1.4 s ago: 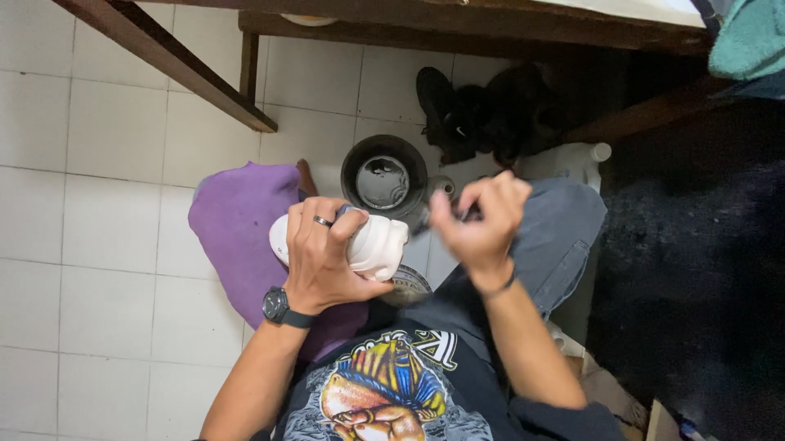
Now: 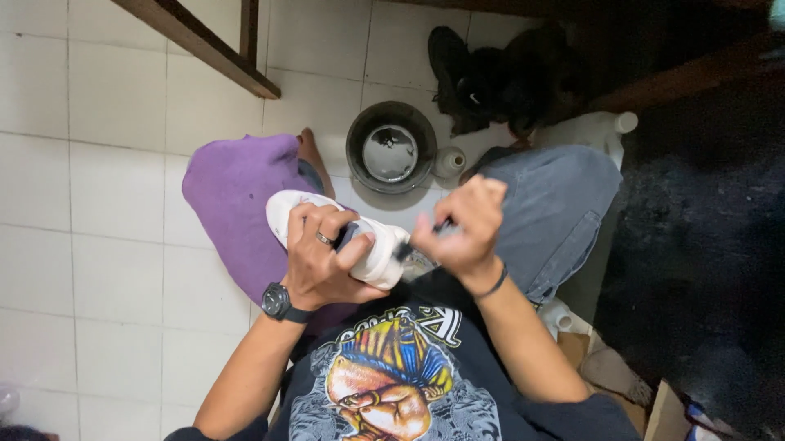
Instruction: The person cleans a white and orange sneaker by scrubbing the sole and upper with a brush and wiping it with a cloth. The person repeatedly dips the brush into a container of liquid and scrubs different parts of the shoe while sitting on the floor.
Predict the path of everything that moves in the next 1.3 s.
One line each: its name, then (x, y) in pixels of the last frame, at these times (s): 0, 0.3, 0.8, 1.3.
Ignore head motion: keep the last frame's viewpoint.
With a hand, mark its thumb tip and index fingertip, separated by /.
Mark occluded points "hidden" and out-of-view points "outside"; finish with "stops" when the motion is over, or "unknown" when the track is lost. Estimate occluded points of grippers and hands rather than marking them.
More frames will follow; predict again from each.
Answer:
white sneaker: (341, 239) (344, 241) (342, 242) (331, 255)
black scrubbing brush: (429, 238) (437, 232) (434, 247) (407, 274)
left hand: (400, 280)/(371, 237) (400, 288)/(377, 241) (397, 280)/(372, 240) (373, 312)/(356, 282)
right hand: (415, 211)/(442, 230) (428, 207)/(457, 224) (422, 221)/(447, 240) (379, 256)/(414, 263)

